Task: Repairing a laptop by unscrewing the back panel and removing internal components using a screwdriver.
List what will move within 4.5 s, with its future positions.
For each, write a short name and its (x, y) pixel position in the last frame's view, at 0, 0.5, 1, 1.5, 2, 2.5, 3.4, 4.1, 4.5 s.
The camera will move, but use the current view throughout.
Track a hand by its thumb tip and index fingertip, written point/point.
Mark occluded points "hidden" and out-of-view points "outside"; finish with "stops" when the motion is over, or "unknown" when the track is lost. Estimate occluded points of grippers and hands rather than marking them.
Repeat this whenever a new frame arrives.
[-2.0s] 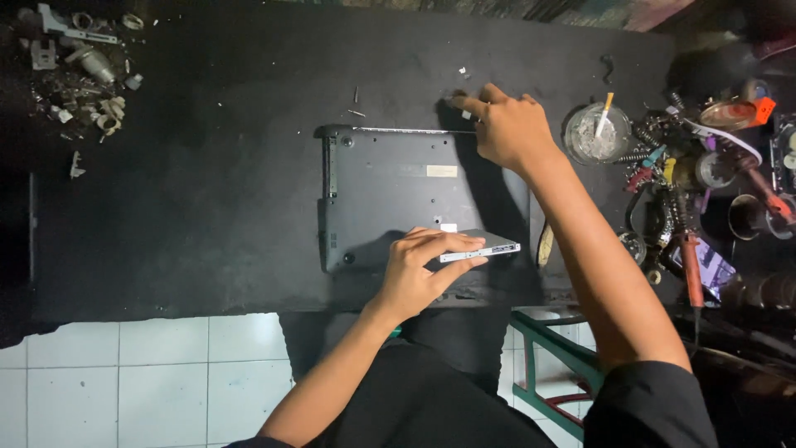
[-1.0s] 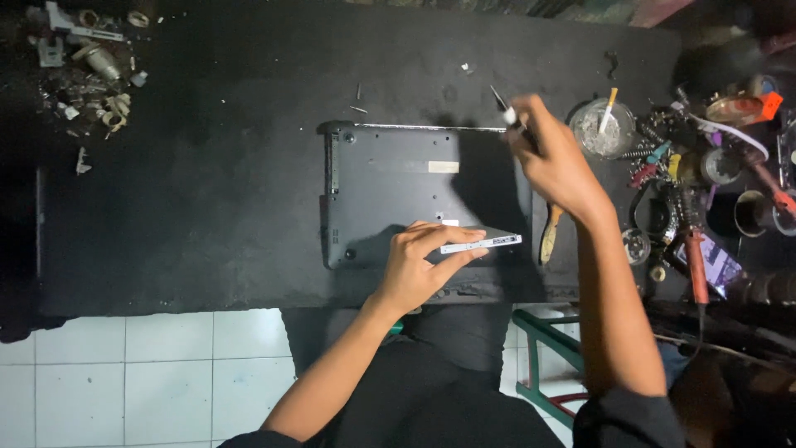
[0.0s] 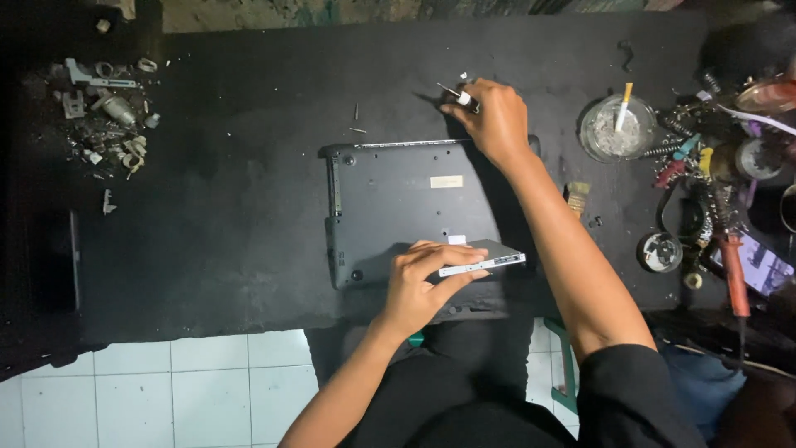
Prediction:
black and white screwdriver: (468, 101) (437, 139) (417, 165) (518, 184) (524, 288) (575, 226) (559, 318) (563, 318) (576, 311)
silver optical disc drive: (483, 259) (482, 257) (481, 262) (482, 267) (473, 273) (488, 271) (456, 253) (449, 258) (468, 253)
small metal bracket: hidden hidden hidden hidden hidden (532, 212) (493, 165) stops
left hand: (481, 274)/(478, 263) (481, 269)/(482, 260) (479, 273)/(483, 262) (483, 274)/(483, 262) (480, 275)/(479, 268) (490, 277)/(491, 264) (451, 261)/(444, 240) (446, 261)/(420, 218) (454, 270)/(457, 241)
right hand: (442, 108)/(459, 107) (422, 155)/(423, 143) (410, 174)/(406, 165) (480, 183)/(477, 184) (486, 276)/(484, 266) (544, 212)/(546, 213) (561, 302)/(547, 284) (536, 304)/(526, 297) (559, 304)/(545, 294)

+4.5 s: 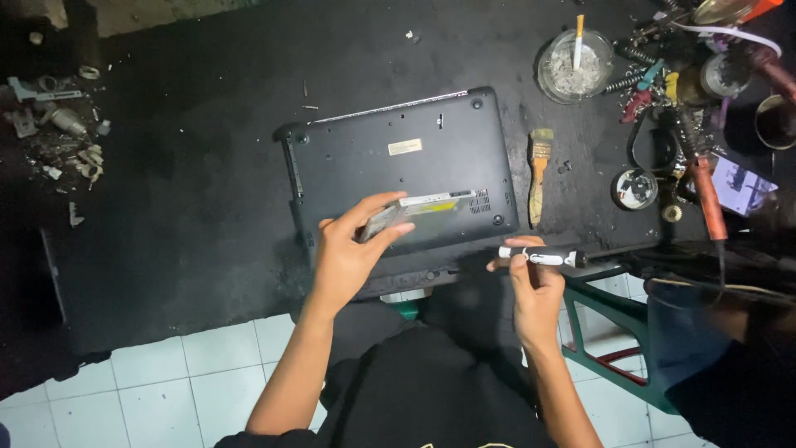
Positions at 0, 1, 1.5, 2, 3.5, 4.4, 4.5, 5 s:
black and white screwdriver: (540, 256) (521, 250) (526, 204) (501, 200) (479, 205) stops
silver optical disc drive: (418, 212) (408, 205) (402, 204) stops
left hand: (406, 230)/(403, 200) (414, 263)/(425, 219) (459, 223)/(454, 183) stops
right hand: (521, 251)/(509, 244) (504, 251)/(503, 238) (502, 211)/(576, 191) (483, 209)/(530, 189) (469, 216)/(491, 201) (471, 216)/(489, 202) (468, 213)/(500, 194) (460, 213)/(499, 195)

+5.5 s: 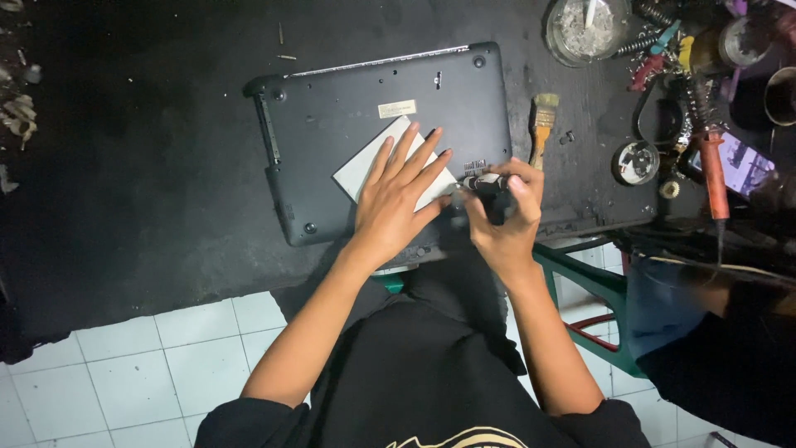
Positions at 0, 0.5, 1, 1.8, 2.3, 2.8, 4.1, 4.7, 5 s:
black and white screwdriver: (486, 183) (489, 185) (488, 188) (484, 186) (490, 185) (494, 184) (552, 199) (531, 261) (533, 265)
left hand: (450, 198)/(451, 153) (451, 199)/(452, 154) (449, 199)/(452, 154) (454, 198)/(453, 154) (453, 199)/(452, 155) (453, 198)/(453, 154) (464, 211)/(466, 204) (378, 92)/(379, 96) (395, 72)/(395, 75)
right hand: (467, 187)/(513, 175) (469, 187)/(516, 177) (468, 188)/(509, 185) (470, 190)/(501, 181) (470, 187)/(514, 179) (473, 188)/(516, 180) (514, 201)/(624, 194) (502, 269)/(571, 252) (502, 275)/(572, 255)

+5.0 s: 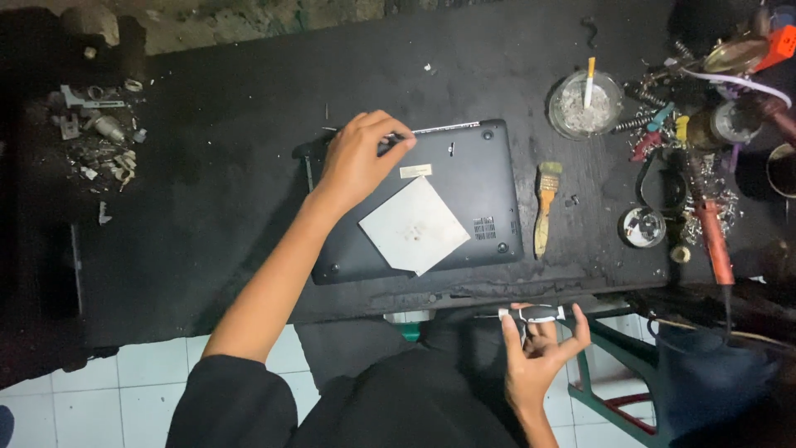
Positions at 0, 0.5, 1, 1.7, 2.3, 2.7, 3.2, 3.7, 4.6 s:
black and white screwdriver: (535, 314) (516, 344) (501, 338) (501, 340) (499, 337) (499, 339) (514, 334) (504, 240) (500, 238)
silver optical disc drive: (414, 227) (414, 227) (414, 227) (414, 227) (409, 229) (421, 211) (413, 215) (415, 207) (414, 209)
left hand: (410, 140)/(411, 142) (337, 137)/(338, 138) (360, 160)/(363, 161) (376, 186)/(379, 177) (424, 266)/(445, 231) (425, 272)/(451, 248) (434, 245)/(454, 218) (452, 232)/(460, 200) (452, 232)/(460, 200)
right hand: (505, 321)/(572, 306) (512, 344)/(538, 321) (501, 335)/(521, 312) (500, 335)/(521, 313) (500, 334)/(519, 311) (498, 337)/(518, 312) (507, 337)/(538, 309) (481, 248)/(546, 234) (479, 247)/(532, 229)

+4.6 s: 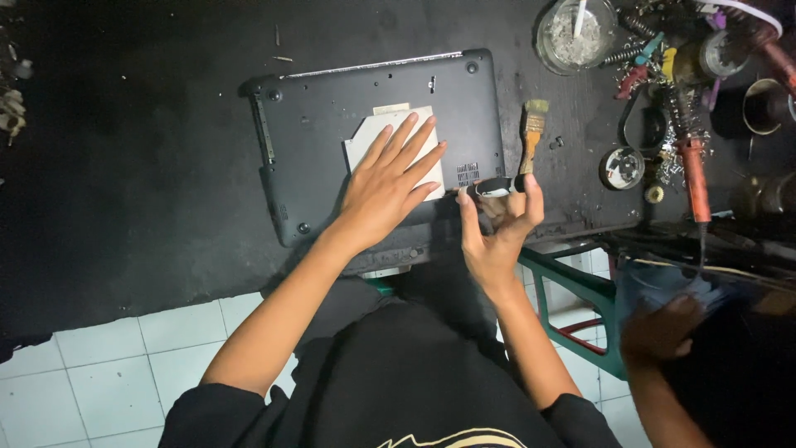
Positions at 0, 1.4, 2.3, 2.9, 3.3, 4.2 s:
black and white screwdriver: (493, 188) (468, 199) (476, 198) (481, 197) (481, 201) (528, 210)
right hand: (467, 199)/(529, 177) (447, 201)/(488, 197) (451, 201)/(500, 194) (462, 200)/(508, 195) (455, 203)/(506, 205) (495, 208)/(580, 218)

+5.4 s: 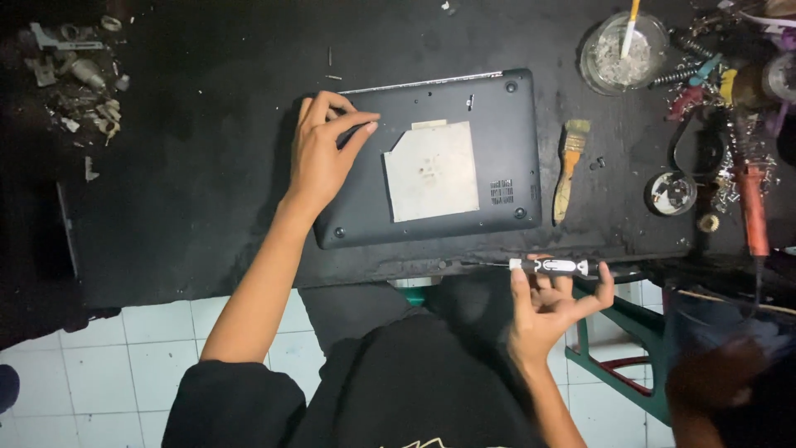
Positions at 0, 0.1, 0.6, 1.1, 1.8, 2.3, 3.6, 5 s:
black and white screwdriver: (551, 266) (552, 265) (546, 254) (476, 192) (506, 283) (503, 274) (481, 324) (665, 240)
silver optical disc drive: (432, 172) (432, 172) (432, 172) (433, 173) (455, 236) (439, 254) (404, 329) (431, 263)
thin metal drive cover: hidden hidden hidden hidden hidden hidden (423, 360) (568, 237)
left hand: (371, 125)/(375, 120) (373, 125)/(377, 118) (369, 163)/(374, 148) (401, 229)/(388, 185) (414, 249)/(411, 219) (408, 242)/(415, 241) (380, 306)/(441, 318) (366, 225)/(434, 226)
right hand: (520, 275)/(605, 273) (519, 272)/(609, 270) (549, 245)/(580, 222) (452, 194)/(479, 171) (471, 279)/(483, 274) (472, 266)/(483, 282) (444, 332)/(450, 321) (624, 211)/(634, 205)

